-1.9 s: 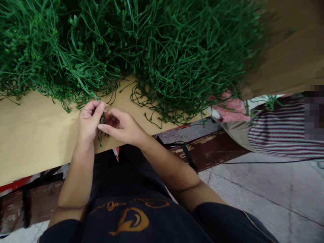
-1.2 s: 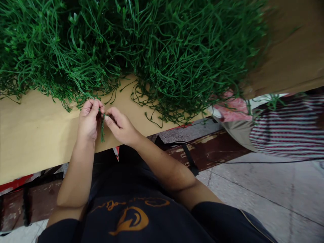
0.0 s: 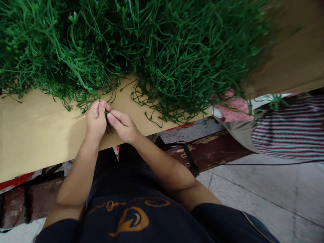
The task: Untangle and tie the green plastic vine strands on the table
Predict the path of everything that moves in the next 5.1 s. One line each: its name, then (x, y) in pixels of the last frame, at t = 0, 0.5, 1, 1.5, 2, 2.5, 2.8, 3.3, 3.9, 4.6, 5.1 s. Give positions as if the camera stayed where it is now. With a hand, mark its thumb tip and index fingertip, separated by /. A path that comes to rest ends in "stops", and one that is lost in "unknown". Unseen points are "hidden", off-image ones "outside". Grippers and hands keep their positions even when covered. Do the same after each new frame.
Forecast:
tangled green plastic vine strand: (107, 117) (106, 119) (103, 116) (106, 112) (109, 113) (108, 115) (109, 114) (96, 111) (115, 107) (114, 111) (109, 110)
left hand: (105, 99)/(108, 111) (106, 102)/(106, 115) (94, 93)/(99, 104) (103, 98)/(108, 104) (101, 98)/(107, 105) (105, 98)/(110, 105) (103, 99)/(108, 105) (92, 96)/(95, 104) (121, 116)/(117, 125) (107, 106)/(109, 103) (106, 100)/(102, 106)
right hand: (108, 115)/(114, 126) (106, 121)/(116, 129) (109, 122)/(110, 132) (104, 110)/(111, 116) (112, 104)/(118, 113) (103, 112)/(111, 110) (107, 108)/(112, 114) (102, 155)/(104, 162) (166, 44)/(190, 9) (113, 107)/(117, 102) (122, 110)/(121, 108)

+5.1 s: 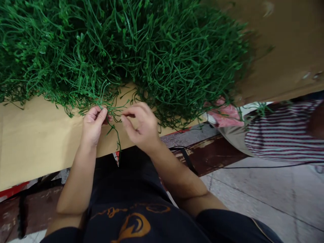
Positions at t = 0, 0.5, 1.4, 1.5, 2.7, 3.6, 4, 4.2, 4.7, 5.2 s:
tangled green plastic vine strand: (111, 117) (110, 117) (103, 117) (106, 114) (106, 120) (108, 118) (110, 118) (109, 117) (100, 117) (110, 115)
left hand: (108, 108)/(104, 113) (107, 109)/(104, 113) (94, 104)/(93, 109) (98, 104)/(97, 110) (105, 107)/(103, 111) (112, 112)/(107, 118) (115, 114)/(108, 120) (112, 111)/(106, 119) (101, 104)/(101, 110) (121, 116)/(113, 124)
right hand: (124, 117)/(123, 115) (112, 118)/(116, 120) (101, 161)/(109, 163) (106, 150)/(113, 154) (108, 117)/(109, 122) (106, 121)/(114, 122) (109, 118)/(115, 121) (110, 117)/(119, 123) (118, 130)/(122, 137) (112, 121)/(120, 125)

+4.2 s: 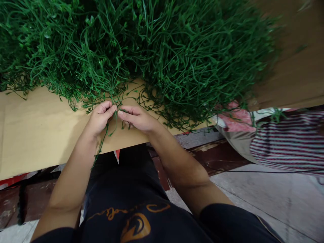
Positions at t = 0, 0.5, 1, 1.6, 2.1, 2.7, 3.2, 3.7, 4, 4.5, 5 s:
tangled green plastic vine strand: (115, 112) (105, 112) (116, 110) (109, 110) (120, 108) (119, 105) (122, 107) (121, 108) (121, 108) stops
left hand: (118, 106)/(112, 114) (107, 98)/(107, 105) (129, 112)/(118, 120) (107, 98)/(102, 118) (123, 101)/(119, 117) (118, 100)/(115, 119) (121, 109)/(116, 123) (121, 112)/(121, 123) (121, 111)/(121, 123) (125, 109)/(121, 123) (125, 106)/(121, 120)
right hand: (117, 113)/(125, 119) (124, 126)/(128, 134) (119, 116)/(125, 122) (143, 90)/(142, 112) (117, 113)/(125, 114) (218, 40)/(250, 13) (124, 114)/(125, 107) (125, 114)/(124, 109) (124, 114)/(126, 110) (122, 116)/(127, 118) (122, 114)/(123, 114)

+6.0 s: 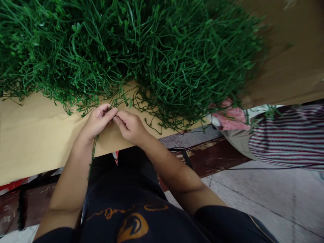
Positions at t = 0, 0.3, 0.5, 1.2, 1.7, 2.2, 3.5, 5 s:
tangled green plastic vine strand: (115, 107) (115, 109) (118, 111) (118, 112) (122, 114) (124, 111) (98, 116) (105, 115)
left hand: (120, 109)/(114, 115) (119, 108)/(110, 118) (120, 107)/(114, 119) (119, 104)/(115, 117) (125, 108)/(118, 120) (124, 110)/(118, 124) (101, 114)/(98, 127) (107, 118)/(104, 132)
right hand: (115, 118)/(115, 123) (115, 114)/(122, 124) (119, 111)/(122, 123) (122, 112)/(124, 121) (119, 120)/(125, 124) (125, 107)/(135, 118) (94, 127)/(102, 119) (108, 114)/(114, 119)

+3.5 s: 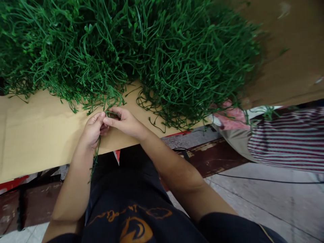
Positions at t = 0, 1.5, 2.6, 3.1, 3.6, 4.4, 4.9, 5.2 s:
tangled green plastic vine strand: (105, 113) (111, 112) (102, 112) (109, 117) (113, 111) (116, 120) (116, 122) (116, 126)
left hand: (108, 111)/(104, 124) (114, 115)/(110, 129) (94, 117)/(84, 134) (105, 129)/(99, 139) (106, 117)/(97, 102) (116, 118)/(111, 126) (112, 119)/(112, 122) (113, 118)/(114, 123)
right hand: (102, 123)/(107, 117) (114, 111)/(119, 116) (112, 94)/(122, 103) (112, 106)/(113, 105) (115, 104)/(115, 107) (121, 108)/(122, 111) (116, 102)/(123, 108) (114, 119)/(120, 119)

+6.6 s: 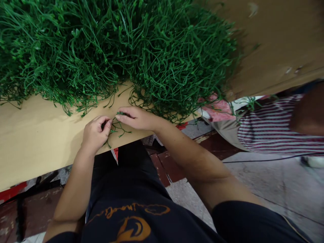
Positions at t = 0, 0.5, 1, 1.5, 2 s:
tangled green plastic vine strand: (115, 128) (118, 129) (117, 128) (122, 132) (125, 128)
left hand: (111, 121)/(112, 123) (113, 124)/(112, 128) (112, 125)/(110, 132) (115, 127)/(116, 132) (117, 123)/(118, 126)
right hand: (116, 118)/(122, 121) (121, 122)/(127, 124) (120, 117)/(121, 117) (171, 43)/(171, 51) (154, 80)/(156, 63)

